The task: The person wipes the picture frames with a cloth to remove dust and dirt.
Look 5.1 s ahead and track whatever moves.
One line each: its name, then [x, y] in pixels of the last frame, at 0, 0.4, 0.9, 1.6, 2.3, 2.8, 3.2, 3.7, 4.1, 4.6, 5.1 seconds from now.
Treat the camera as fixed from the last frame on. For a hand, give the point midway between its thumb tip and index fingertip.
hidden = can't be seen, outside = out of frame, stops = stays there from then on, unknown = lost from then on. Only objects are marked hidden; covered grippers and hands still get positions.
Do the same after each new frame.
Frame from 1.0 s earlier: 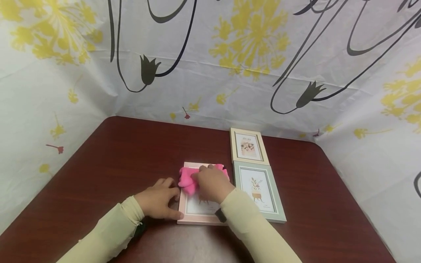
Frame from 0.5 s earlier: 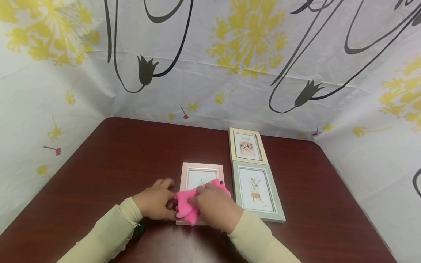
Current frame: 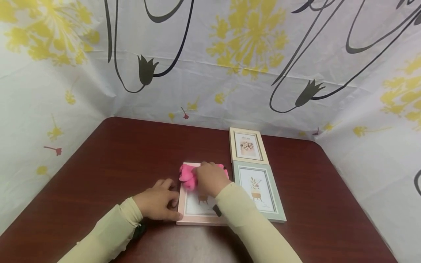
pink cleaning cloth: [197, 175] [197, 179] [198, 199] [207, 198] [200, 194] [226, 191] [202, 194] [225, 193] [203, 194] [218, 193] [204, 194]
pink picture frame: [202, 193] [202, 193] [202, 193] [203, 188] [203, 175] stops
left hand: [179, 213] [180, 213] [183, 211] [187, 194] [184, 181] stops
right hand: [201, 183] [201, 189] [202, 205] [215, 197] [200, 198] [229, 197] [202, 199] [226, 199] [202, 200] [218, 200] [202, 202]

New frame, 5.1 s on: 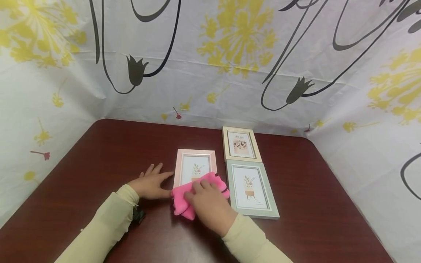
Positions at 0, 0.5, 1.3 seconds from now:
pink cleaning cloth: [197, 194] [207, 194] hidden
right hand: [195, 202] [213, 194] unknown

